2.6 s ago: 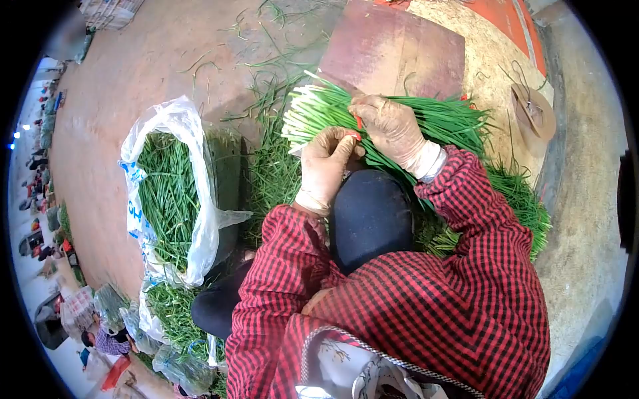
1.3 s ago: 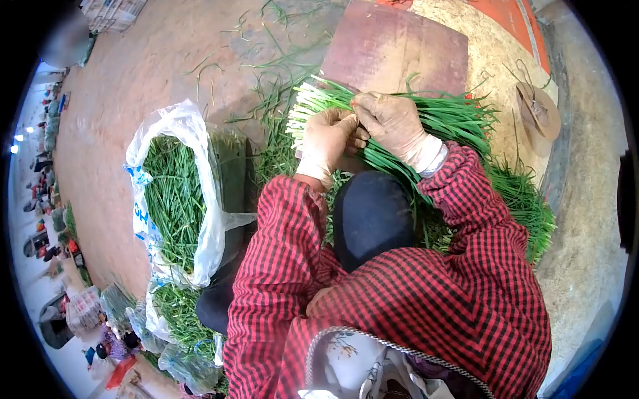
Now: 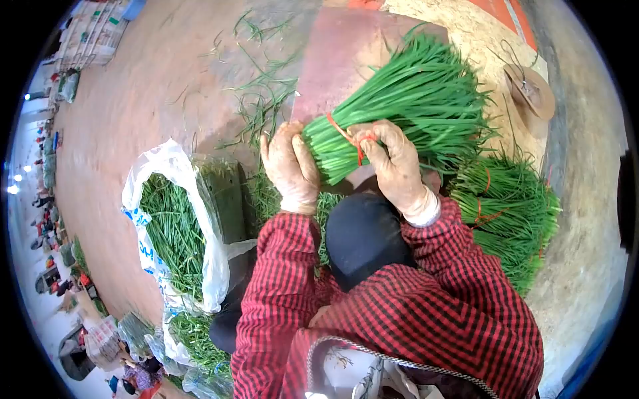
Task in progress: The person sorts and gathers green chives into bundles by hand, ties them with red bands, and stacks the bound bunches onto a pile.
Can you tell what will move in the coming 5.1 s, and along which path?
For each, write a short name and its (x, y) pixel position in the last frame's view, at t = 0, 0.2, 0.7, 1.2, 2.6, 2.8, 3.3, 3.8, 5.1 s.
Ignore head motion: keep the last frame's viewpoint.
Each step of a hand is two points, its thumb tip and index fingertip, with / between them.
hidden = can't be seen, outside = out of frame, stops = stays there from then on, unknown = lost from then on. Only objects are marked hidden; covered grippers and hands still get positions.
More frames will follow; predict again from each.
large bundle of green chives: (394, 112) (397, 108) (413, 93) (335, 61) (373, 86) (381, 98) (363, 89) (532, 163) (454, 291)
red tie band: (347, 137) (353, 134) (344, 128) (289, 112) (323, 150) (342, 166) (327, 137) (507, 217) (454, 287)
left hand: (298, 135)/(298, 122) (327, 140)/(297, 108) (356, 168)/(327, 113) (333, 134)/(300, 89) (334, 193)/(291, 128) (350, 184)/(303, 121) (317, 158)/(314, 128) (485, 263)/(519, 172) (254, 198)/(263, 185)
right hand: (362, 135)/(363, 133) (363, 140)/(363, 138) (339, 79)/(343, 73) (328, 171)/(343, 103) (334, 156)/(332, 168) (355, 176)/(359, 189) (350, 139)/(335, 147) (563, 182)/(553, 149) (467, 275)/(470, 287)

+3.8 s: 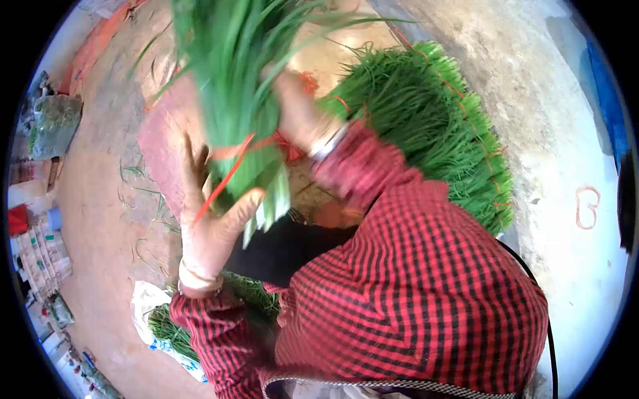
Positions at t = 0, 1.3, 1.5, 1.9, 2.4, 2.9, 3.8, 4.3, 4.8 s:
large bundle of green chives: (240, 90) (422, 200) (424, 194) (416, 198) (416, 198) hidden hidden hidden hidden
red tie band: (240, 150) (409, 200) (407, 200) (407, 200) (407, 200) hidden hidden hidden hidden
red tie band: hidden hidden hidden hidden hidden hidden (265, 158) (207, 160) hidden
white plastic bag of chives with blue print: (165, 324) (165, 324) (165, 324) (165, 324) (165, 324) (165, 324) (165, 324) (165, 324) (189, 335)
left hand: (256, 194)/(187, 137) (192, 276)/(195, 264) (202, 274)/(206, 262) (203, 281)/(204, 271) (219, 279)/(218, 272) (191, 243)/(188, 237) (249, 127)/(253, 128) (195, 211)/(178, 209) (212, 356)/(211, 355)
right hand: (264, 61)/(239, 61) (419, 178)/(437, 183) (421, 184)/(432, 188) (425, 149)/(427, 165) (332, 116)/(331, 117) (281, 104)/(283, 106) (275, 136)/(274, 133) (290, 131)/(287, 124) (156, 275)/(155, 275)

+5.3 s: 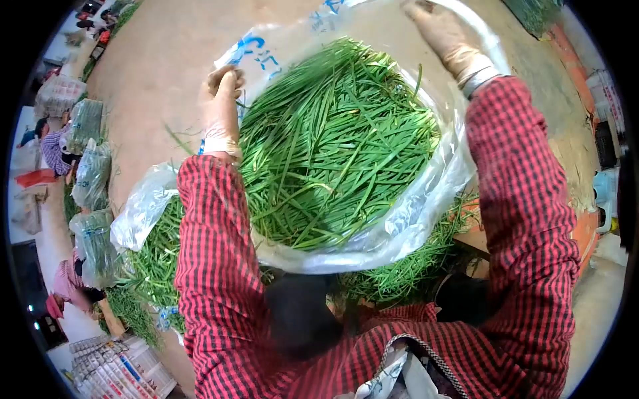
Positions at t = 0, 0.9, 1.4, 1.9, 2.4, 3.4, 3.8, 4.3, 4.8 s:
white plastic bag of chives with blue print: (339, 145) (356, 141) (339, 184) stops
handful of green chives: hidden (338, 76) (288, 174) (145, 335) (456, 301) (415, 307) (385, 332) (333, 380) (336, 369)
left hand: (233, 73)/(233, 67) (321, 87)/(309, 76) (284, 151)/(271, 124) (151, 361)/(117, 288) (447, 292)/(465, 296) (400, 345)/(390, 313) (352, 385)/(357, 357) outside/(323, 381) (313, 395)/(305, 374)
right hand: (404, 7)/(406, 5) (378, 60)/(371, 53) (291, 192)/(268, 139) (252, 360)/(164, 298) (456, 324)/(467, 272) (433, 272)/(418, 267) (444, 252)/(449, 235) (466, 287)/(472, 262) (433, 325)/(425, 315)

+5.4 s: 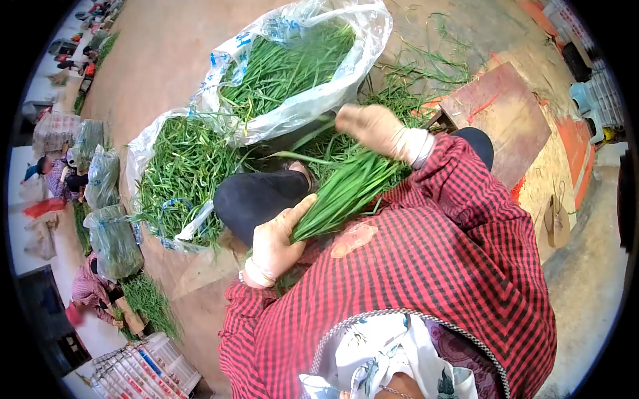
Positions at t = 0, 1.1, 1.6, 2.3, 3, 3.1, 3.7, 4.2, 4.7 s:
handful of green chives: (344, 192) (353, 204) (336, 194) (345, 219) (327, 197) (323, 188) (316, 165) (329, 167) (336, 172)
left hand: (299, 236)/(311, 198) (296, 237)/(316, 206) (286, 230)/(297, 201) (290, 242)/(300, 215) (274, 235)/(283, 203) (282, 233)/(278, 190) (307, 215)/(319, 207) (318, 219)/(327, 203) (334, 223)/(341, 199)
right hand: (341, 126)/(340, 121) (371, 162)/(356, 145) (385, 168)/(373, 150) (424, 208)/(424, 203) (356, 157)/(358, 150) (370, 122)/(371, 130) (357, 113)/(355, 102) (428, 84)/(427, 75) (357, 104)/(352, 111)

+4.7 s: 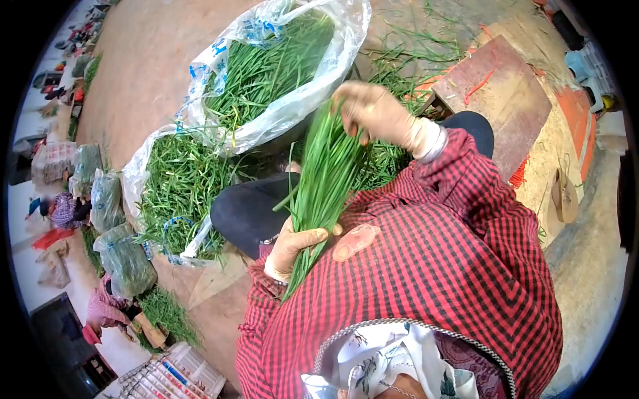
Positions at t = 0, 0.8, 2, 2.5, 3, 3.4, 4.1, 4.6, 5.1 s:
handful of green chives: (324, 180) (328, 113) (369, 120) (361, 130) (409, 105) (351, 136) (258, 97) (366, 54) (490, 70)
left hand: (327, 233)/(334, 206) (328, 176)/(297, 131) (317, 105)/(307, 78) (312, 111)/(315, 93) (226, 145)/(217, 140) (324, 128)/(331, 79) (285, 79)/(262, 48) outside (338, 99)/(337, 94)
right hand: (336, 105)/(333, 112) (344, 123)/(311, 117) (368, 161)/(359, 147) (372, 172)/(355, 154) (406, 143)/(391, 122) (361, 167)/(344, 155) (363, 150)/(353, 71) (415, 75)/(386, 20) (490, 81)/(494, 68)

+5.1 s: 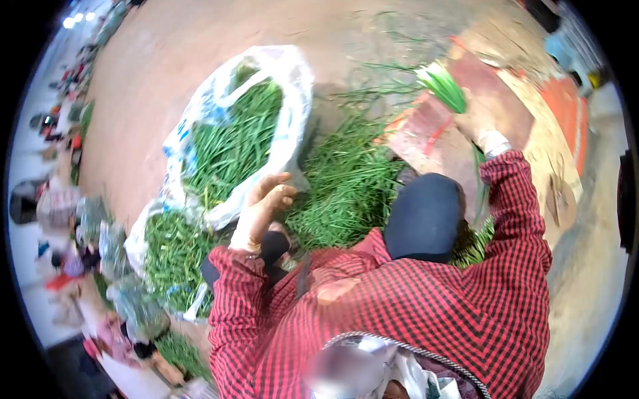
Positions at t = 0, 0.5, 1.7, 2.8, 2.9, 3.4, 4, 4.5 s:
white plastic bag of chives with blue print: (240, 135) (245, 140) (215, 172) (244, 147) (254, 142) stops
handful of green chives: hidden hidden (198, 176) (179, 142) (173, 149) (158, 152) (178, 156) (391, 216)
left hand: (284, 188)/(287, 178) (196, 192)/(202, 187) (154, 207)/(147, 209) (159, 208)/(160, 195) (168, 198)/(172, 184) (139, 168)/(143, 147) (176, 187)/(182, 148) (347, 193)/(381, 191)
right hand: (454, 115)/(459, 96) (324, 113)/(313, 90) (188, 189)/(181, 177) (182, 158)/(178, 131) (178, 165)/(170, 136) (170, 168)/(172, 145) (205, 208)/(191, 113) (371, 215)/(390, 181)

